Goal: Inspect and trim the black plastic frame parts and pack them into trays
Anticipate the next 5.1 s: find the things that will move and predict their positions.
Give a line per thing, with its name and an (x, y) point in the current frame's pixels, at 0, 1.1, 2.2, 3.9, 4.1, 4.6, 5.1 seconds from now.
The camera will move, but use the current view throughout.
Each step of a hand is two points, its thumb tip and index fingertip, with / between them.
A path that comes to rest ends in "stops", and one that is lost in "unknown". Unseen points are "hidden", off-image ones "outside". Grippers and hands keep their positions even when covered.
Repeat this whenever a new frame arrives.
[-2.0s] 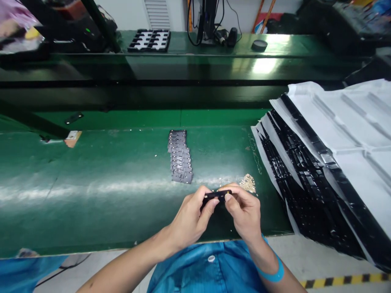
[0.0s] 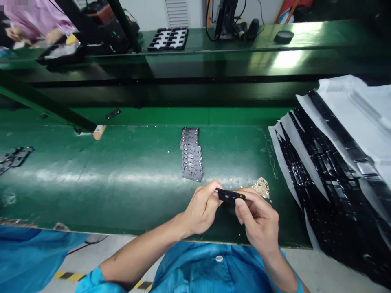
black plastic frame part: (230, 195) (237, 195) (234, 192) (243, 201) (245, 201) (241, 203) (238, 205)
left hand: (218, 190)/(219, 204) (227, 196)/(229, 201) (230, 191)/(228, 205) (243, 208)/(234, 214) (241, 205)/(234, 216) (236, 207)/(232, 217) (229, 204)/(229, 218)
right hand: (239, 199)/(231, 196) (247, 198)/(241, 196) (259, 199)/(249, 189) (264, 202)/(249, 196) (261, 202)/(247, 197) (258, 200)/(247, 200) (251, 198)/(242, 201)

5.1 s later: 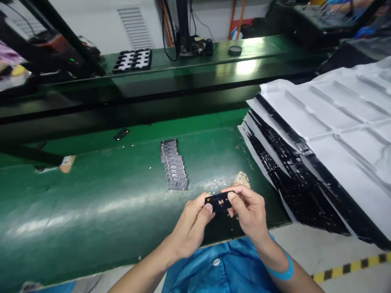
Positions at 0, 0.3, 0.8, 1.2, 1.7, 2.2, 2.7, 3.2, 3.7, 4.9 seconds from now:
black plastic frame part: (220, 201) (215, 202) (216, 204) (215, 205) (208, 206) (191, 205) (177, 186) stops
black plastic frame part: (122, 134) (122, 134) (122, 134) (122, 134) (122, 134) (122, 134) (122, 134) (122, 134) (140, 124) (293, 222)
left hand: (211, 202)/(215, 215) (205, 196)/(208, 211) (204, 200)/(208, 213) (201, 199)/(204, 215) (194, 198)/(194, 218) (179, 202)/(178, 207) (167, 188)/(166, 191) (148, 151)/(148, 150) (150, 129)/(149, 129) (223, 198)/(220, 211)
right hand: (228, 191)/(221, 196) (224, 196)/(216, 198) (223, 197)/(216, 198) (222, 202)/(214, 200) (212, 202)/(206, 199) (195, 199)/(190, 199) (192, 196)/(190, 187) (197, 197)/(193, 195) (204, 198)/(200, 197) (235, 196)/(231, 195)

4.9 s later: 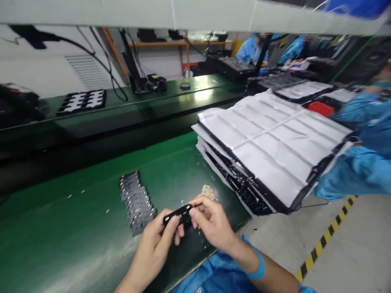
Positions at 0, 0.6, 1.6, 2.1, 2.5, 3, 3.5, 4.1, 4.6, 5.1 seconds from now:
black plastic frame part: (178, 216) (163, 211) (162, 206) (148, 211) (141, 219) (145, 216) (143, 219) (167, 199) (153, 232) (140, 226)
left hand: (180, 216)/(182, 230) (180, 220)/(181, 228) (179, 216)/(179, 226) (168, 213)/(173, 226) (162, 215)/(168, 228) (165, 214)/(171, 226) (164, 214)/(169, 226) (179, 219)/(186, 218) (178, 224)/(183, 234) (168, 228)/(174, 235)
right hand: (189, 210)/(189, 210) (189, 206)/(184, 213) (188, 205)/(182, 211) (185, 210)/(181, 214) (182, 216)/(174, 219) (184, 214)/(175, 217) (184, 216)/(174, 217) (195, 198)/(194, 199) unknown

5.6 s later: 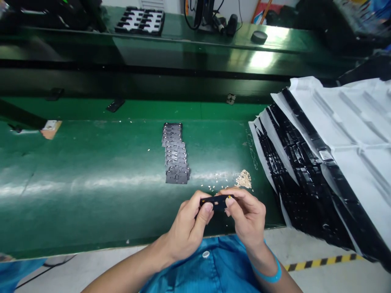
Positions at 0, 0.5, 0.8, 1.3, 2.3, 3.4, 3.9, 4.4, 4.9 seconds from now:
black plastic frame part: (217, 202) (216, 203) (211, 202) (209, 203) (200, 205) (176, 174) (177, 179) stops
black plastic frame part: (115, 105) (115, 105) (115, 105) (115, 105) (115, 105) (115, 105) (140, 100) (176, 120) (214, 177)
left hand: (210, 204)/(212, 211) (208, 203)/(211, 214) (202, 196)/(204, 210) (199, 197)/(203, 211) (188, 197)/(190, 218) (169, 177)/(167, 173) (150, 110)/(145, 106) (177, 125)/(178, 134) (205, 188)/(202, 195)
right hand: (227, 196)/(220, 194) (225, 193)/(219, 195) (221, 196)/(215, 194) (218, 199)/(214, 195) (209, 201)/(203, 193) (197, 191)/(197, 180) (199, 195)/(196, 191) (213, 186)/(211, 177) (222, 180)/(212, 183)

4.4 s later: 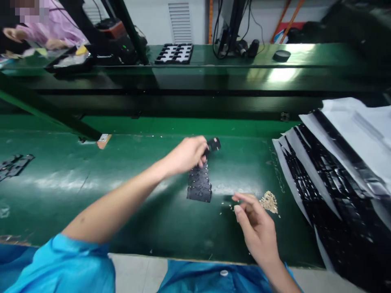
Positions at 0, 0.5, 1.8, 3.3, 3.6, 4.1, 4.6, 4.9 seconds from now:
black plastic frame part: (211, 146) (256, 211) (258, 202) (246, 213) (248, 212) (248, 212) (263, 207) (257, 205)
left hand: (203, 143)/(203, 151) (230, 208)/(226, 215) (234, 207)/(231, 214) (226, 204)/(223, 218) (226, 206)/(224, 219) (224, 208)/(226, 218) (236, 208)/(232, 213) (231, 205)/(231, 209)
right hand: (236, 207)/(234, 197) (248, 203)/(238, 205) (251, 208)/(241, 205) (244, 215)/(239, 220) (245, 216)/(240, 219) (246, 214)/(242, 218) (255, 208)/(247, 202) (257, 214)/(248, 205)

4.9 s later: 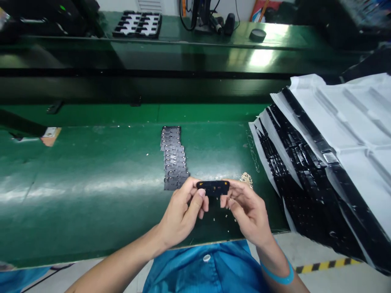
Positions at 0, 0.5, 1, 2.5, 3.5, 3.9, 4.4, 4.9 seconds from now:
black plastic frame part: (213, 188) (210, 188) (214, 195) (206, 200) (176, 197) (175, 190) (175, 195) (175, 195)
black plastic frame part: (54, 107) (54, 107) (54, 107) (54, 107) (54, 107) (54, 107) (92, 102) (116, 98)
left hand: (204, 191)/(206, 194) (202, 192)/(204, 197) (206, 199)/(209, 204) (194, 192)/(194, 207) (165, 195)/(165, 195) (165, 189)/(162, 187) (101, 103)/(93, 101) (119, 103)/(125, 112)
right hand: (231, 195)/(222, 188) (230, 188)/(223, 174) (226, 189)/(218, 189) (216, 201)/(208, 195) (190, 194)/(187, 190) (198, 194)/(194, 187) (199, 194)/(196, 189) (206, 191)/(202, 187)

